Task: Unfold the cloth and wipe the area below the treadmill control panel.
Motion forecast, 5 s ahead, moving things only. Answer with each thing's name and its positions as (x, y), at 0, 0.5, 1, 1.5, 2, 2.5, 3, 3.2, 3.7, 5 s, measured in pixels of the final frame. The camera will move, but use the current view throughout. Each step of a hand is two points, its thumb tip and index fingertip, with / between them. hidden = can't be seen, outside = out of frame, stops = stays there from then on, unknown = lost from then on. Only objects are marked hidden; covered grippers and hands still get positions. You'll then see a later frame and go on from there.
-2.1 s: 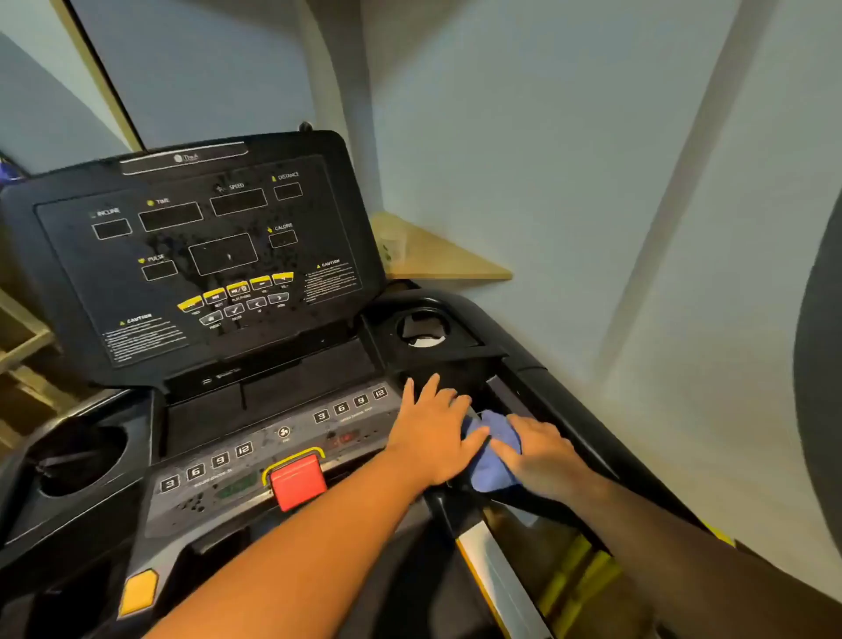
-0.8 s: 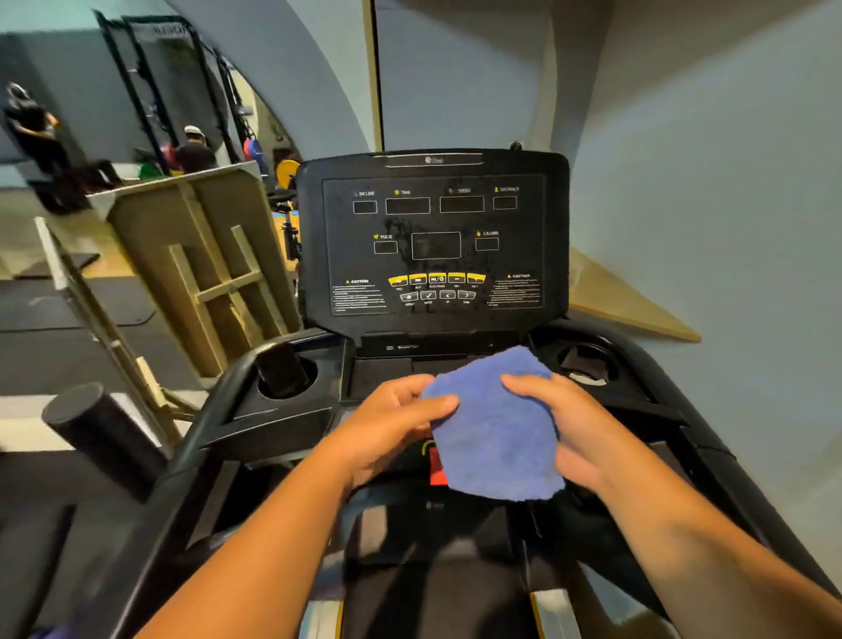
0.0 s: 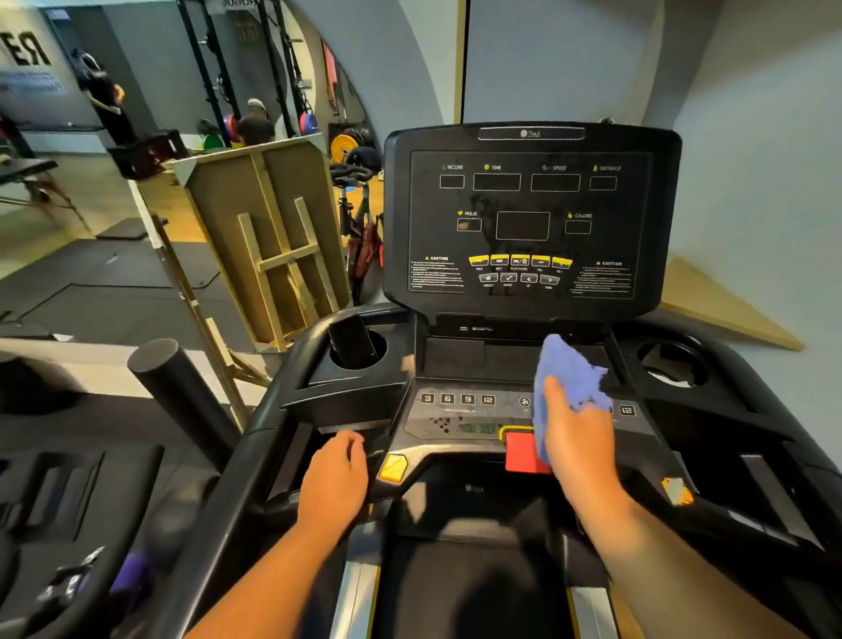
blue cleaning cloth: (568, 382) (458, 419) (445, 423) (455, 425) (479, 425) (484, 419) (503, 424) (516, 409) (527, 411) (539, 418)
left hand: (357, 441)/(365, 442) (345, 456)/(364, 458) (347, 458)/(365, 460) (352, 465)/(363, 460) (351, 465)/(367, 464) (356, 472)/(360, 471) (347, 471)/(357, 477) (348, 465)/(359, 478) (353, 473)/(356, 473) (352, 479)/(353, 475)
right hand: (549, 367)/(543, 400) (440, 468)/(444, 410) (447, 474)/(435, 417) (456, 476)/(437, 419) (479, 468)/(462, 416) (485, 461)/(472, 406) (498, 465)/(483, 416) (483, 441)/(491, 388) (493, 443)/(501, 391) (522, 460)/(510, 410)

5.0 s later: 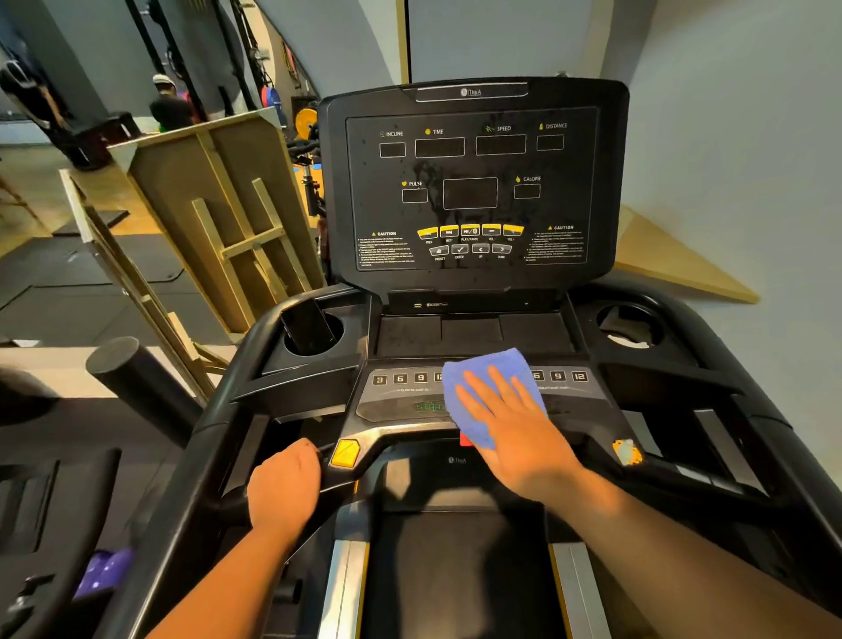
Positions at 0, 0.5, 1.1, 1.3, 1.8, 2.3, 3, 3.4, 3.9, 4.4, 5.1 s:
blue cleaning cloth: (491, 391) (516, 384) (583, 386) (603, 409) (481, 394) (548, 388) (389, 398) (495, 387) (545, 380) (387, 401) (470, 382)
right hand: (474, 434)/(462, 385) (490, 419)/(485, 369) (555, 413)/(569, 376) (580, 441)/(598, 404) (460, 430)/(452, 379) (499, 399)/(538, 360) (390, 445)/(372, 397) (485, 430)/(481, 380) (489, 391)/(533, 365) (367, 451)/(363, 393) (466, 417)/(459, 367)

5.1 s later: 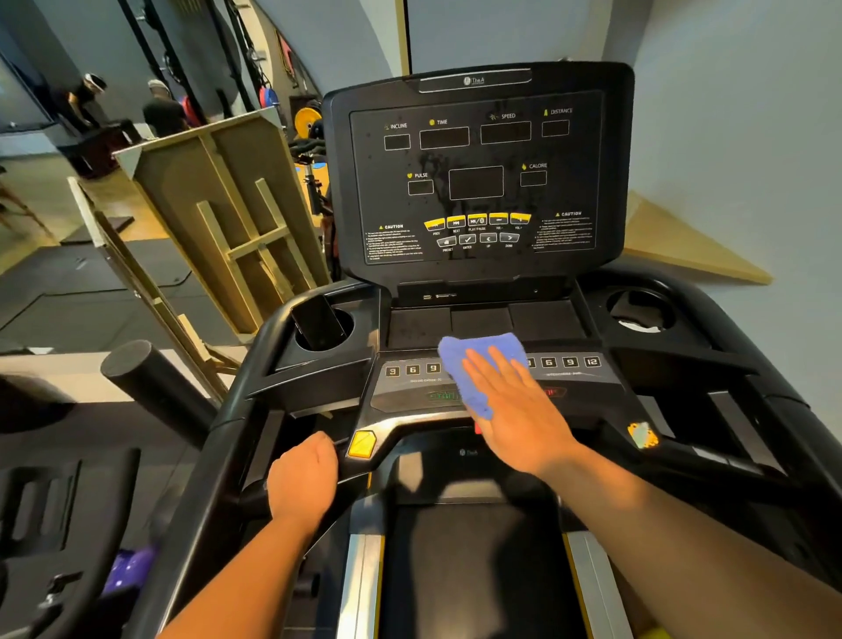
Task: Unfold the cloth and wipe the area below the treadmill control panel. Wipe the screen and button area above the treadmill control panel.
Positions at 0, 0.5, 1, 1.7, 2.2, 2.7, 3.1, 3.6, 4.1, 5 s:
blue cleaning cloth: (483, 370) (590, 369) (389, 407) (461, 353) (538, 115) (441, 203) (474, 157) (448, 191) (389, 199) (415, 138)
left hand: (322, 455)/(327, 460) (322, 450)/(328, 455) (320, 447)/(327, 461) (325, 377)/(327, 362) (343, 345)/(345, 339) (346, 343)/(345, 335) (350, 336)/(349, 314) (354, 348)/(355, 332) (355, 355)/(357, 340) (355, 362)/(358, 349)
right hand: (480, 405)/(471, 356) (542, 386)/(575, 352) (370, 455)/(365, 400) (449, 337)/(447, 346) (515, 117)/(531, 120) (431, 252)/(415, 205) (434, 184)/(458, 140) (438, 233)/(437, 181) (380, 244)/(364, 194) (403, 180)/(398, 125)

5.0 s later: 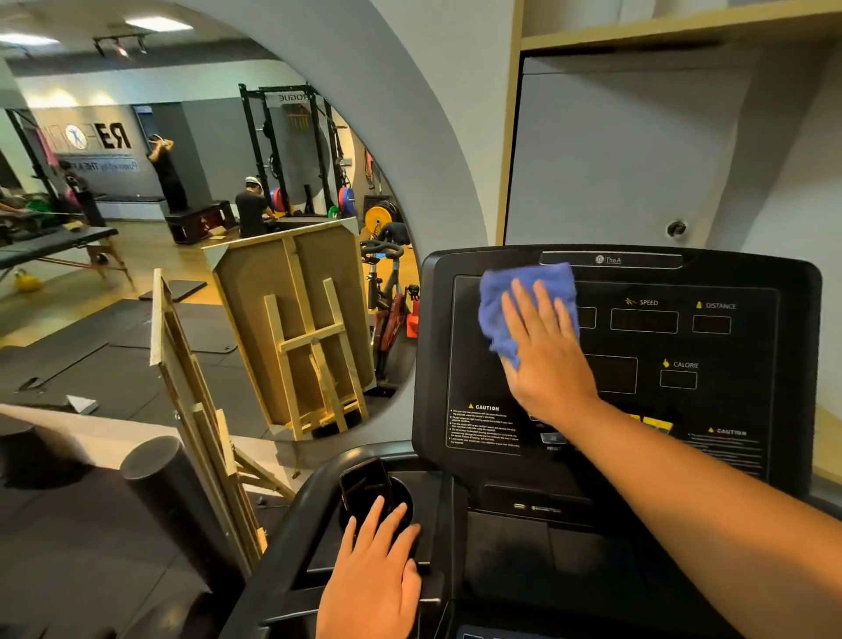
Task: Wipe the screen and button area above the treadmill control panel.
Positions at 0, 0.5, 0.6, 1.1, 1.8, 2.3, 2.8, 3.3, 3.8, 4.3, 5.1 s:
blue cleaning cloth: (528, 311) (481, 375) (507, 353) (564, 352) (587, 302) (533, 277) (627, 285) (750, 326) (621, 362) (644, 386) (547, 445)
left hand: (412, 584)/(416, 554) (411, 581)/(416, 556) (411, 581)/(416, 558) (410, 584)/(417, 562) (410, 585)/(420, 569) (408, 581)/(418, 568) (403, 580)/(413, 568) (403, 581)/(413, 564) (401, 573)/(412, 562) (416, 556)/(423, 525) (416, 555)/(420, 529)
right hand: (505, 353)/(509, 294) (479, 426)/(453, 374) (505, 400)/(486, 345) (554, 403)/(540, 345) (576, 354)/(572, 292) (502, 319)/(508, 262) (569, 310)/(603, 264) (687, 356)/(730, 312) (609, 412)/(608, 352) (602, 426)/(626, 369) (504, 492)/(528, 436)

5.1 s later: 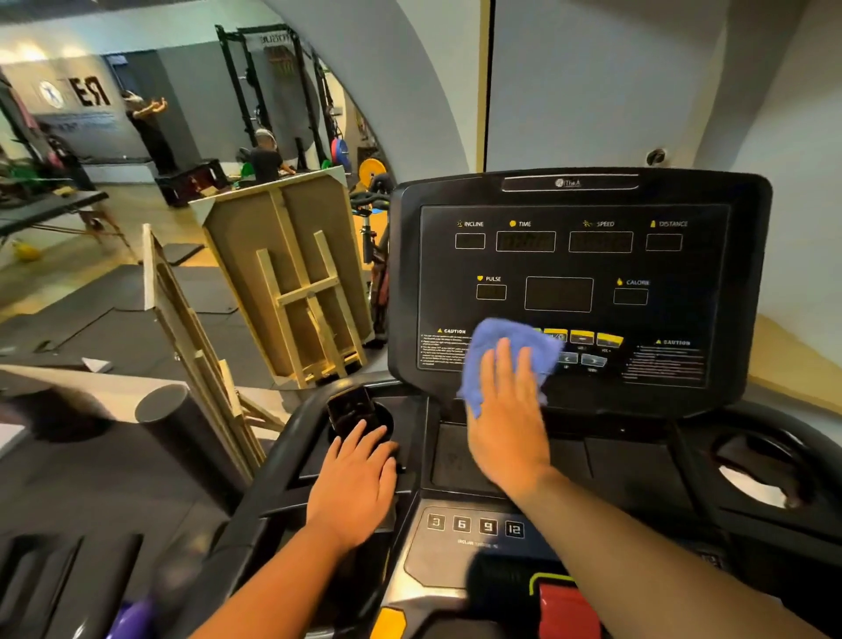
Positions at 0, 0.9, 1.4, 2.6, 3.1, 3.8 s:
blue cleaning cloth: (508, 361) (565, 397) (497, 390) (520, 390) (602, 385) (800, 265)
right hand: (469, 403)/(491, 354) (530, 458)/(552, 411) (473, 418)/(475, 411) (511, 417)/(508, 422) (620, 395)/(602, 402) (805, 249)/(795, 245)

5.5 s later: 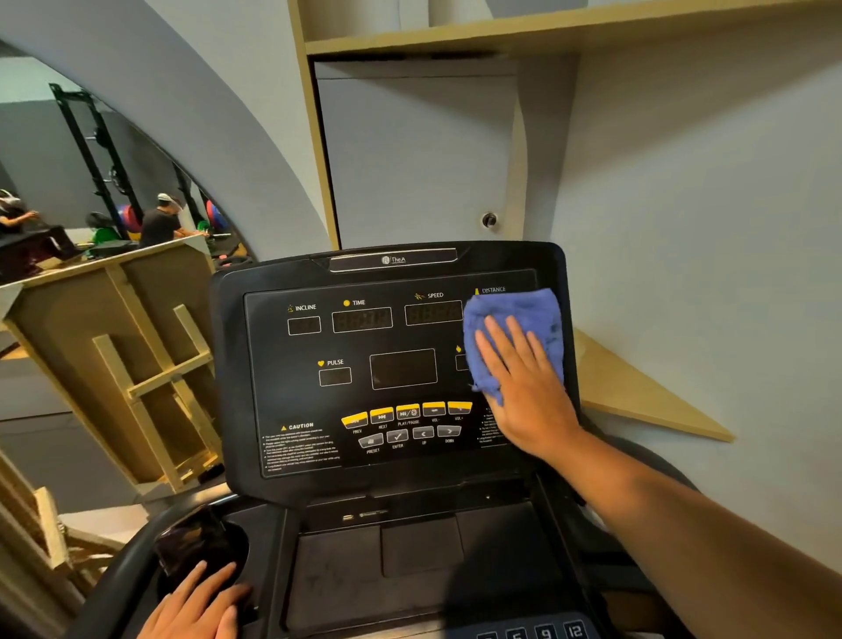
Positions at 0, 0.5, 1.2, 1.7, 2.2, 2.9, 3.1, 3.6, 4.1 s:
blue cleaning cloth: (514, 341) (478, 308) (541, 390) (448, 431) (344, 358) (327, 292) (408, 328) (416, 465) (448, 516)
right hand: (490, 386)/(486, 333) (448, 352)/(445, 299) (512, 432)/(511, 379) (423, 499)/(409, 440) (327, 416)/(309, 365) (307, 344)/(292, 291) (379, 373)/(374, 321) (408, 428)/(401, 450) (494, 426)/(430, 443)

